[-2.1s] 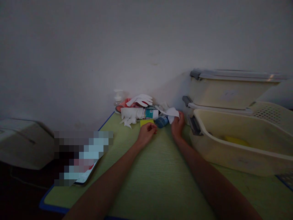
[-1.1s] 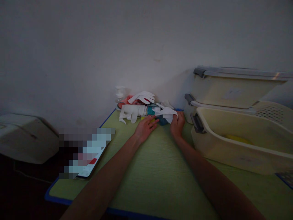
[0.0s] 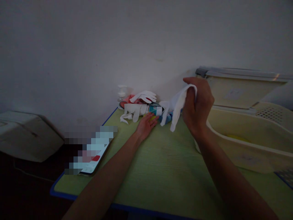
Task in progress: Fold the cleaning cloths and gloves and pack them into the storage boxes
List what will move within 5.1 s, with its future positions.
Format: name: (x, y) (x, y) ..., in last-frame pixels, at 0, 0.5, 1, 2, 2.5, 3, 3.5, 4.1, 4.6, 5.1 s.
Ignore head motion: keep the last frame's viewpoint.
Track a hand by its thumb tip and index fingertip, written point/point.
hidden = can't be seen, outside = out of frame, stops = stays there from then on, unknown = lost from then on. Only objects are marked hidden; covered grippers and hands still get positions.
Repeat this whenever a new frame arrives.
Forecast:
white cotton glove: (176, 105) (163, 169) (168, 169) (171, 170) (171, 169) (174, 167) stops
off-white latex glove: (167, 106) (167, 106) (167, 106) (167, 106) (167, 106) (167, 106) (167, 106) (172, 107) (181, 98) (186, 89)
left hand: (151, 115)/(153, 113) (157, 118)/(161, 120) (164, 156)/(162, 151) (167, 138)/(172, 137) (169, 177)/(165, 153) (169, 177)/(165, 152) (172, 114)/(168, 108) (172, 106)/(173, 104) (178, 85)/(180, 84) (180, 69)/(184, 68)
right hand: (192, 87)/(180, 82) (165, 148)/(159, 141) (177, 151)/(174, 141) (177, 159)/(165, 149) (170, 166)/(167, 148) (177, 168)/(175, 148) (179, 169)/(173, 150) stops

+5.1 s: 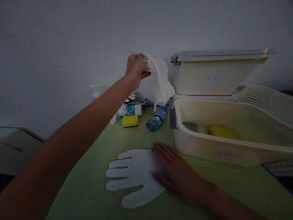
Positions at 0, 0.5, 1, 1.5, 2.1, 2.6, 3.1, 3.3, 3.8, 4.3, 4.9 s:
white cotton glove: (131, 96) (131, 96) (131, 96) (131, 96) (131, 96) (131, 96) (131, 96) (131, 96) (131, 96) (124, 93) (121, 87)
off-white latex glove: (160, 80) (142, 126) (144, 154) (145, 150) (143, 136) (152, 118) (149, 115) stops
blue plastic bottle: (157, 119) (157, 119) (157, 119) (157, 119) (157, 119) (157, 112) stops
left hand: (145, 56)/(148, 54) (130, 108)/(133, 111) (124, 152)/(132, 141) (124, 146)/(128, 141) (130, 135)/(124, 131) (147, 131)/(150, 124) (142, 132)/(147, 123) (144, 132)/(146, 123) (137, 129)/(140, 116) (121, 100)/(126, 96) (118, 80)/(120, 79)
right hand: (154, 174)/(150, 151) (159, 161)/(152, 141) (164, 153)/(161, 150) (165, 150)/(161, 138) (160, 148)/(153, 132) (146, 138)/(150, 119) (148, 132)/(149, 114) (151, 136)/(151, 120) (156, 146)/(152, 130) (154, 147)/(149, 138) (154, 146)/(150, 138)

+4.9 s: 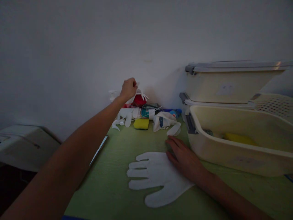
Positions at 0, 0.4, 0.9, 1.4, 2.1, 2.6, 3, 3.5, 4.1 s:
white cotton glove: (138, 94) (164, 98) (157, 147) (165, 164) (162, 143) (161, 147) (157, 161) (160, 173) (161, 173)
left hand: (135, 87)/(137, 87) (151, 85)/(151, 82) (144, 132)/(144, 128) (149, 139)/(153, 142) (147, 135)/(151, 132) (145, 137)/(146, 133) (144, 144)/(146, 144) (152, 156)/(153, 150) (147, 153)/(145, 155)
right hand: (170, 150)/(165, 142) (168, 144)/(167, 132) (172, 147)/(176, 142) (185, 152)/(184, 154) (187, 147)/(182, 142) (187, 144)/(176, 133) (182, 151)/(171, 145) (185, 171)/(178, 174) (187, 168)/(181, 172)

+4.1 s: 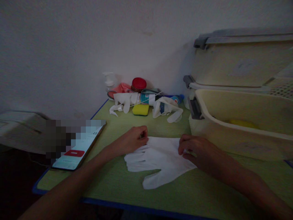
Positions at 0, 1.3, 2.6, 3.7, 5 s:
white cotton glove: (160, 157) (159, 157) (152, 154) (153, 148) (155, 149)
left hand: (147, 138)/(145, 140) (147, 137)/(146, 140) (141, 136)/(140, 137) (136, 141)/(135, 142) (135, 153)/(136, 158)
right hand: (187, 152)/(181, 157) (177, 149)/(167, 146) (159, 155)/(153, 139) (166, 156)/(158, 141) (167, 157)/(157, 141)

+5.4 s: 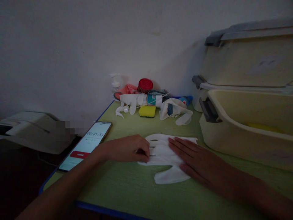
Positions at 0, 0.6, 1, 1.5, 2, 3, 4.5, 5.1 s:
white cotton glove: (164, 154) (168, 155) (173, 156) (171, 156) (172, 155) (170, 154) (173, 158) (179, 151)
left hand: (148, 160)/(145, 165) (157, 159)/(148, 160) (168, 152)/(167, 147) (167, 160)/(169, 139) (169, 168)/(173, 146) (163, 179)/(164, 184) (171, 166)/(174, 143) (173, 173)/(170, 141)
right hand: (180, 165)/(169, 144) (187, 168)/(174, 144) (184, 154)/(170, 143) (174, 160)/(170, 138) (176, 162)/(172, 138) (178, 162)/(172, 138) (181, 156)/(166, 139) (173, 167)/(163, 146)

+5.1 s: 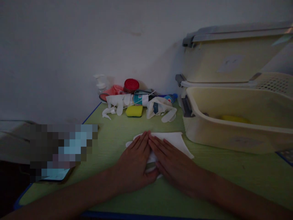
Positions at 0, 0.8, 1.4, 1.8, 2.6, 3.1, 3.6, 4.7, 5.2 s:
white cotton glove: (163, 147) (158, 150) (158, 148) (160, 148) (161, 149) (161, 149) (160, 148) (162, 154) (161, 156)
left hand: (157, 167)/(155, 138) (150, 180)/(156, 172) (157, 183)/(157, 171) (153, 167)/(160, 169) (157, 155)/(158, 154) (153, 151)/(156, 154) (150, 150)/(153, 155) (153, 155)/(156, 149) (152, 158)/(156, 148)
right hand: (157, 162)/(148, 143) (172, 157)/(166, 162) (172, 165)/(167, 167) (173, 166)/(169, 168) (173, 169)/(164, 169) (172, 169)/(163, 170) (172, 162)/(163, 165) (162, 197)/(168, 199) (171, 176)/(173, 178)

